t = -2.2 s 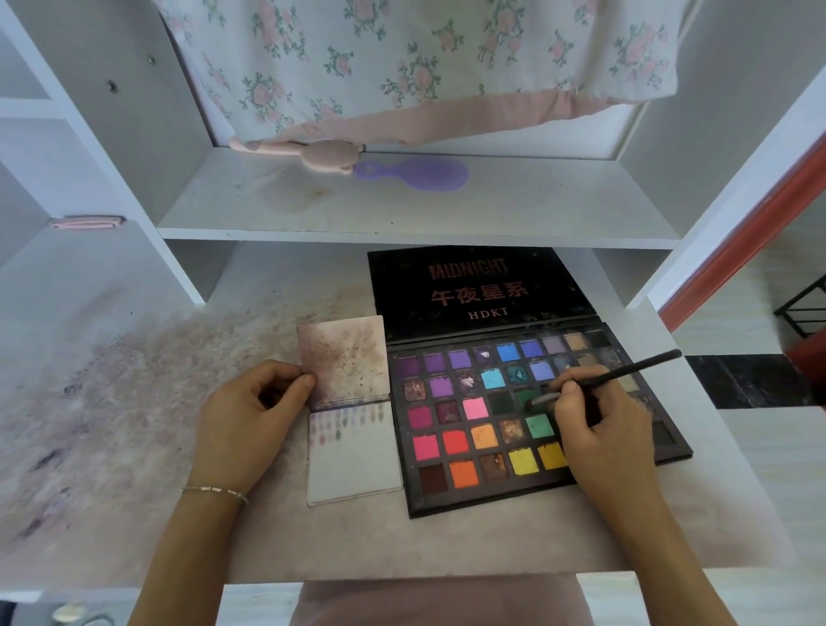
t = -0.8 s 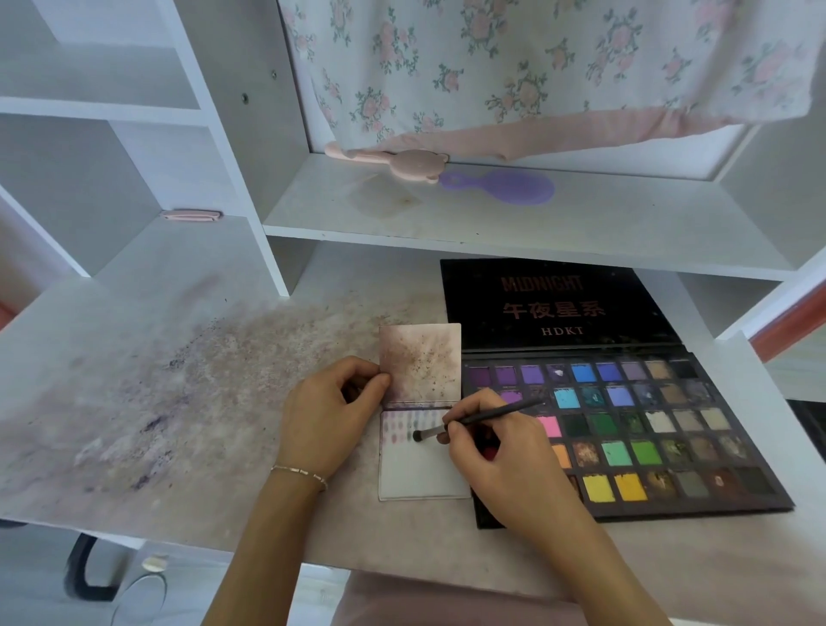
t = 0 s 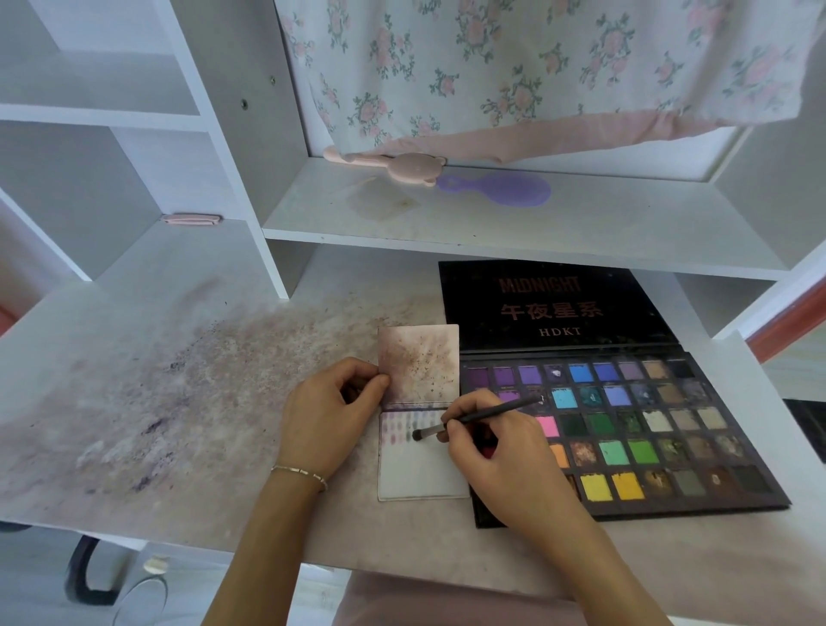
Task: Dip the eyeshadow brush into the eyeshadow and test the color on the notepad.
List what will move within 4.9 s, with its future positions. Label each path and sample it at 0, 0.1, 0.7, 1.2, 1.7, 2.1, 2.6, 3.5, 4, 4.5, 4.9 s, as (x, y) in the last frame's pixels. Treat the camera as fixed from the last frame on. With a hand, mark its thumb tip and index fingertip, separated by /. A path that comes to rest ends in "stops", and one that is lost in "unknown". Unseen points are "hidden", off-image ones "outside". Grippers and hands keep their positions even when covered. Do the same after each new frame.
black eyeshadow brush: (479, 416) (483, 411) (653, 429) (736, 436) (724, 435) (739, 439) (566, 426) (485, 423) (482, 426) (485, 427) (554, 415)
right hand: (443, 422)/(441, 424) (448, 412)/(444, 411) (595, 415)/(592, 410) (669, 423)/(670, 424) (665, 422)/(666, 421) (672, 423)/(675, 424) (517, 421)/(515, 435) (450, 428)/(437, 425) (450, 432)/(436, 426) (450, 431)/(440, 430) (506, 401)/(494, 397)

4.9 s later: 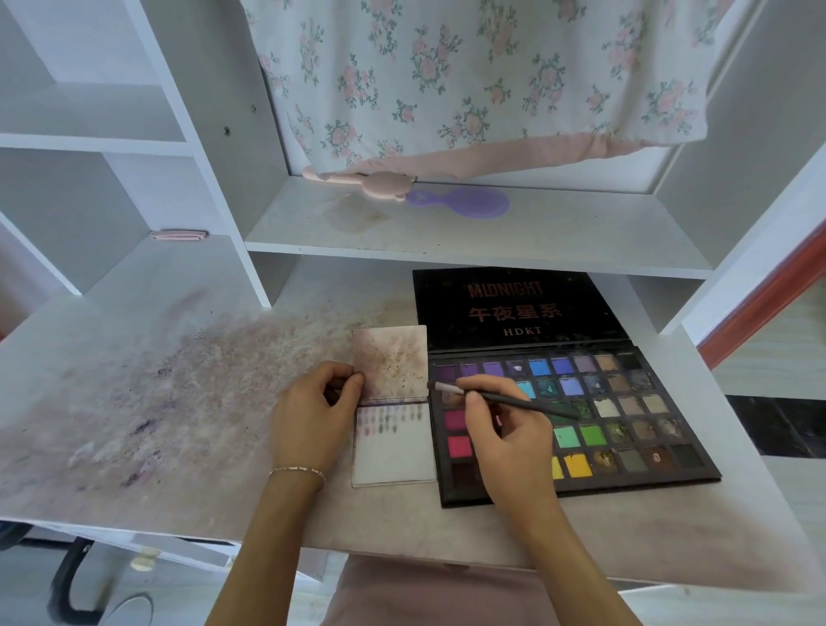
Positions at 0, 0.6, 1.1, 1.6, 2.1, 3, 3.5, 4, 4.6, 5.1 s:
black eyeshadow brush: (506, 400) (685, 414) (678, 416) (675, 416) (644, 419) (455, 424) (458, 426) (480, 426) (626, 429) (707, 432)
right hand: (466, 391)/(453, 385) (631, 402)/(627, 399) (633, 407)/(627, 409) (629, 405)/(624, 403) (591, 411)/(586, 409) (421, 423)/(421, 423) (423, 425)/(424, 428) (440, 424)/(442, 430) (579, 413)/(571, 403) (662, 405)/(657, 396)

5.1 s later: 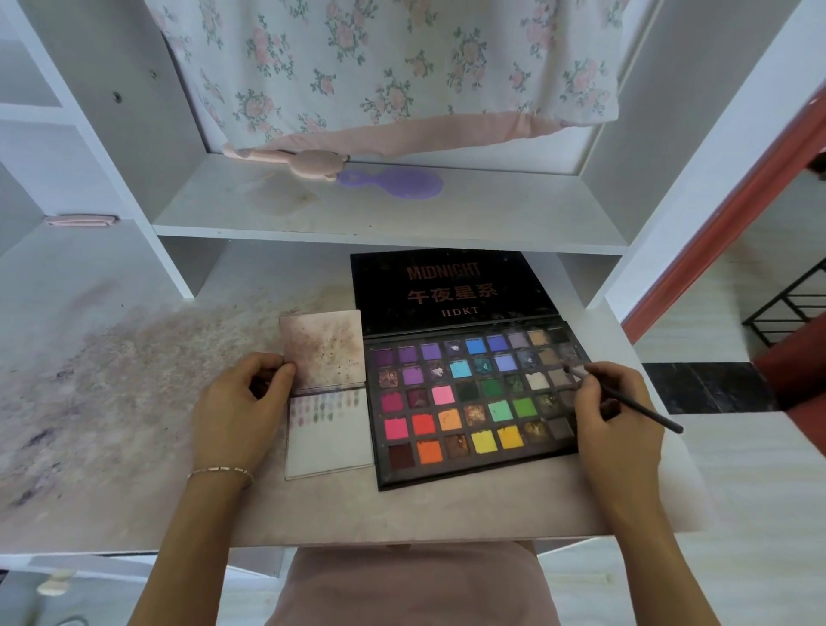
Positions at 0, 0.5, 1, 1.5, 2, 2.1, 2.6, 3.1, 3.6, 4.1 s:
black eyeshadow brush: (622, 398) (608, 400) (607, 397) (572, 401) (408, 406) (407, 405) (402, 411) (400, 414) (399, 413) (418, 406)
right hand: (585, 376)/(580, 368) (569, 386)/(567, 378) (571, 383)/(568, 372) (529, 389)/(522, 383) (371, 409)/(367, 410) (370, 407)/(365, 409) (367, 414)/(362, 414) (367, 415)/(362, 415) (365, 413)/(361, 412) (375, 407)/(368, 406)

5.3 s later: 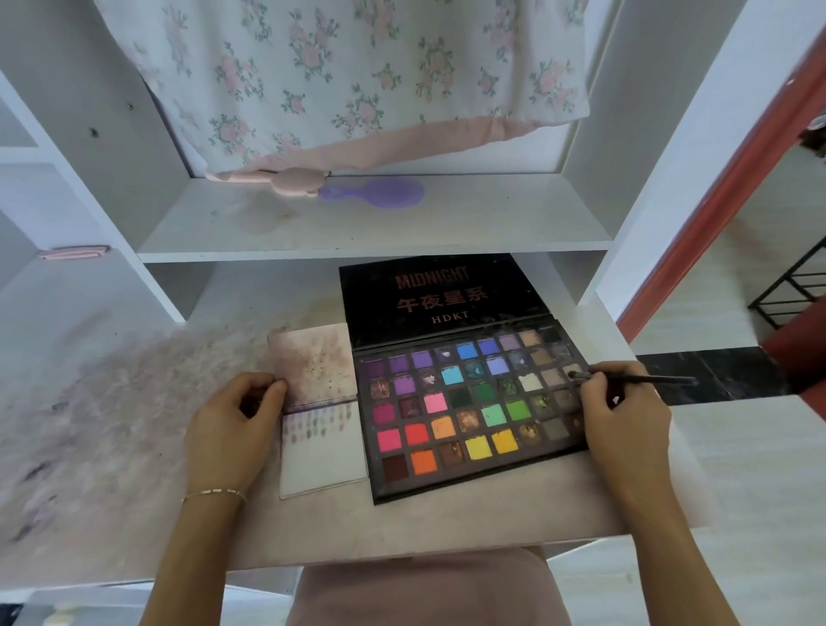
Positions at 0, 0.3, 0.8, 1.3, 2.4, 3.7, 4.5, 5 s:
black eyeshadow brush: (631, 378) (627, 378) (630, 381) (506, 400) (395, 419) (466, 418) (452, 435) (449, 443)
right hand: (593, 370)/(586, 367) (590, 371)/(585, 367) (590, 372)/(586, 368) (457, 399)/(450, 402) (358, 424)/(352, 425) (426, 414)/(403, 416) (408, 436)/(400, 438) (404, 443)/(395, 449)

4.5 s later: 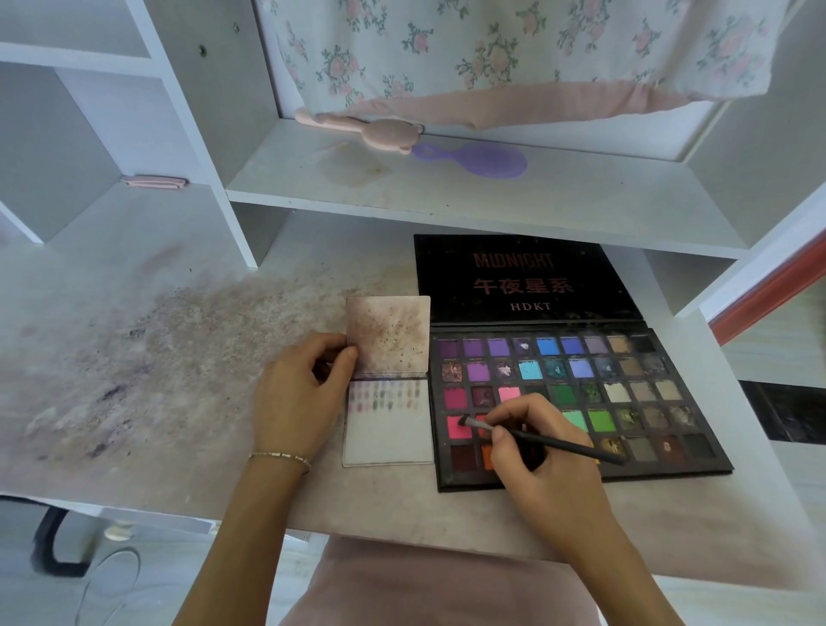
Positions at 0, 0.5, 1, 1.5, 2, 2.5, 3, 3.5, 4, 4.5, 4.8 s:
black eyeshadow brush: (539, 439) (538, 448) (539, 447) (497, 416) (418, 404) (412, 407) (411, 409) (411, 408) (455, 393) (586, 380) (564, 396)
right hand: (486, 429)/(481, 431) (484, 436)/(478, 443) (487, 438)/(479, 443) (444, 414)/(445, 412) (381, 411)/(378, 415) (379, 416)/(373, 416) (379, 416)/(370, 417) (379, 416)/(373, 414) (415, 391)/(391, 377) (534, 385)/(524, 395) (515, 403)/(501, 410)

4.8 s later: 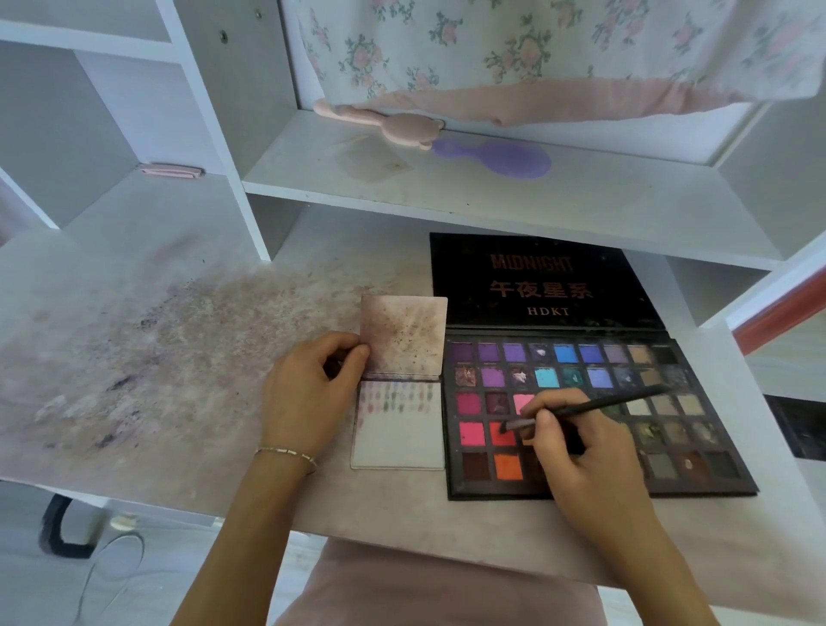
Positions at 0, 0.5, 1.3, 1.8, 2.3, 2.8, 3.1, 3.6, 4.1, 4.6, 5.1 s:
black eyeshadow brush: (585, 408) (577, 411) (478, 403) (435, 402) (433, 403) (432, 405) (432, 404) (431, 408) (448, 398) (580, 399) (637, 421)
right hand: (532, 412)/(518, 419) (528, 419)/(519, 430) (434, 409)/(426, 411) (397, 410)/(392, 411) (396, 411)/(390, 415) (394, 413)/(389, 417) (396, 412)/(390, 415) (393, 415)/(390, 420) (405, 400)/(398, 402) (513, 383)/(503, 381) (589, 419)/(569, 417)

